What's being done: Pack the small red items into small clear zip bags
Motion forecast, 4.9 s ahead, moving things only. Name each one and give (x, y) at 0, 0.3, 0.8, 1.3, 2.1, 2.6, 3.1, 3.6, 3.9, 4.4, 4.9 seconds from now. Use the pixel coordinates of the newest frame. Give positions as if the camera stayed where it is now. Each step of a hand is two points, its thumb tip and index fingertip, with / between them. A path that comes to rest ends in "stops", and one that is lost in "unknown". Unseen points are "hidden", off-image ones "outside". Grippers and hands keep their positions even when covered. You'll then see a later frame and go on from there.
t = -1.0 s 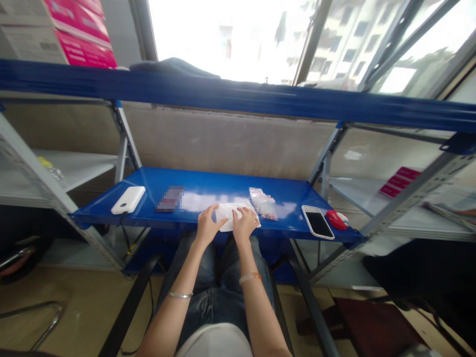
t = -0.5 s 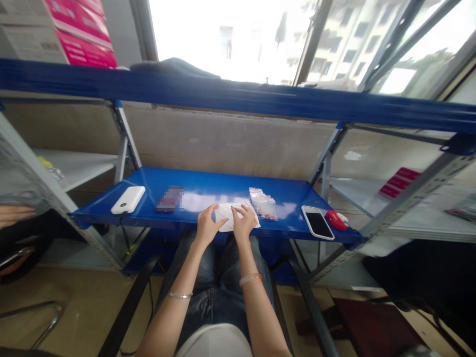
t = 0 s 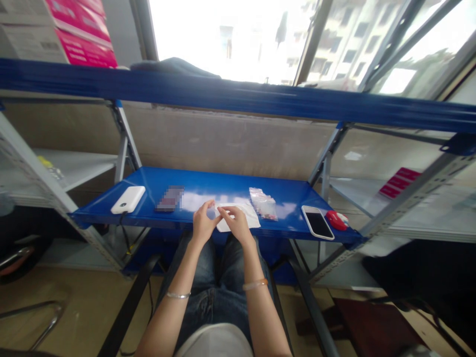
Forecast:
small clear zip bag: (219, 213) (220, 214) (223, 216) stops
left hand: (222, 213)/(215, 201) (226, 215)/(217, 200) (217, 206)/(215, 207) (216, 205)/(216, 208) (221, 207)/(221, 210) (222, 207)/(223, 210) (225, 209)/(225, 210) (224, 207)/(226, 209) stops
right hand: (219, 210)/(217, 210) (222, 212)/(220, 214) (232, 209)/(230, 201) (235, 209)/(233, 202) (231, 208)/(228, 210) (232, 209)/(229, 211) (230, 209)/(227, 209) (230, 208)/(227, 208) (228, 208)/(227, 210) (228, 208)/(227, 208) (231, 206)/(225, 205)

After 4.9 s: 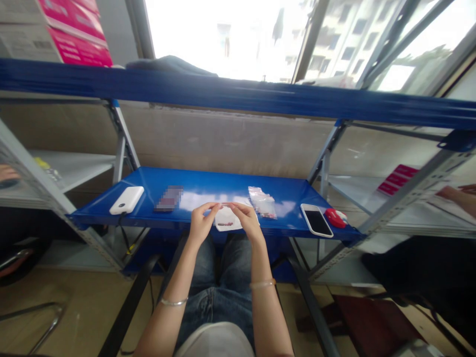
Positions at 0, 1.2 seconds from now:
small clear zip bag: (225, 216) (269, 210)
left hand: (221, 205)/(224, 206) (219, 221)/(222, 216)
right hand: (230, 205)/(224, 204) (273, 218)/(278, 209)

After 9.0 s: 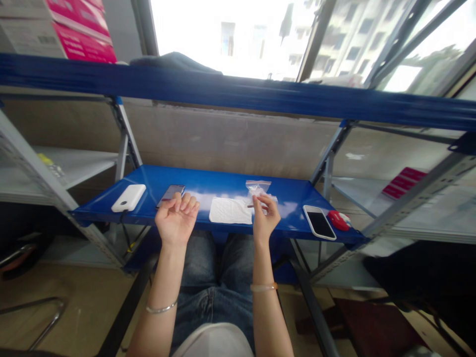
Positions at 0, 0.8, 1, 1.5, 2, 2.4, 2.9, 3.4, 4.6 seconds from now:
small clear zip bag: (257, 194) (224, 199) (218, 210) (214, 213) (214, 214) (218, 221) (219, 221) (218, 223) (222, 224)
small red beaded items: (251, 206) (229, 215) hidden hidden hidden hidden hidden hidden hidden
left hand: (179, 199)/(173, 212) (186, 199)/(181, 212) (202, 199)/(197, 209) (211, 205)/(206, 215) (217, 207)/(209, 216) (223, 213)/(218, 222) (222, 208)/(217, 219) (224, 211)/(217, 222) (222, 218)/(228, 214)
right hand: (256, 198)/(257, 199) (229, 206)/(231, 206) (223, 213)/(225, 213) (218, 216)/(219, 214) (225, 211)/(225, 216) (220, 208)/(215, 225) (225, 206)/(218, 221) (223, 203)/(219, 222) (225, 215)/(226, 225)

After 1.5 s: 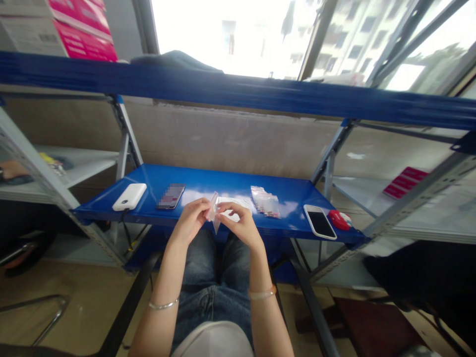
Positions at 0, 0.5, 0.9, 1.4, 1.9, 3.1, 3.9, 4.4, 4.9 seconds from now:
small clear zip bag: (214, 212) (215, 213) (219, 220) (219, 220) (218, 222) (223, 222) (220, 216) (221, 211) (223, 208)
left hand: (212, 204)/(207, 214) (218, 206)/(210, 215) (223, 212)/(218, 221) (222, 207)/(217, 218) (224, 210)/(217, 221) (222, 217)/(228, 213) (215, 212)/(223, 210) (218, 214)/(226, 205) (223, 211)/(227, 208)
right hand: (219, 215)/(220, 213) (225, 210)/(225, 215) (220, 207)/(215, 223) (225, 205)/(219, 220) (223, 202)/(219, 221) (226, 214)/(227, 224) (223, 215)/(224, 225) (228, 201)/(222, 205) (236, 201)/(232, 203)

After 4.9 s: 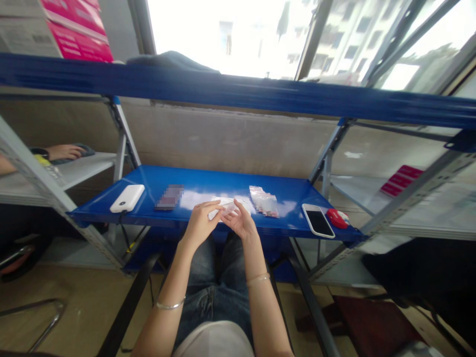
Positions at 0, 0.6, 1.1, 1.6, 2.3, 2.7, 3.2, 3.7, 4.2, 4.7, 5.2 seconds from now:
small clear zip bag: (222, 208) (238, 206) (237, 206) (239, 201) (241, 198) (234, 200) (232, 197) (236, 190) (220, 201) (220, 218) (234, 204)
small red beaded items: hidden (240, 210) (238, 211) hidden hidden hidden hidden (233, 209) (224, 211) (226, 213) (227, 214)
left hand: (221, 211)/(225, 208) (234, 212)/(235, 206) (232, 211)/(231, 202) (232, 214)/(230, 203) (235, 214)/(230, 198) (233, 213)/(230, 197) (233, 209)/(227, 197) (226, 202)/(226, 199) (218, 200)/(219, 201) (222, 201)/(223, 207) (227, 212)/(224, 218)
right hand: (234, 201)/(231, 203) (234, 204)/(257, 199) (231, 206)/(251, 198) (232, 204)/(247, 194) (233, 205)/(240, 197) (231, 208)/(235, 198) (234, 207)/(232, 207) (238, 203)/(237, 205) (227, 207)/(225, 208) (223, 205)/(223, 216) (236, 199)/(228, 201)

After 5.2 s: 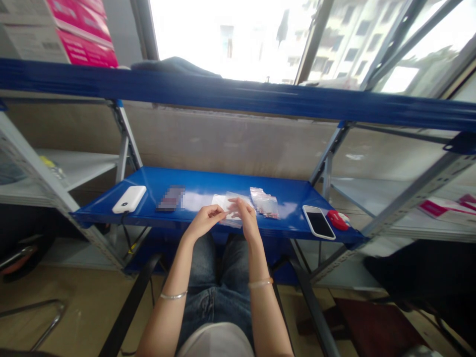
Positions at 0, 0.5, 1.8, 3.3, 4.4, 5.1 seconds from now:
small clear zip bag: (235, 205) (236, 197) (232, 193) (230, 194) (232, 195) (234, 194)
right hand: (237, 201)/(229, 202) (233, 209)/(231, 215) (238, 212)/(237, 214) (232, 211)/(231, 213) stops

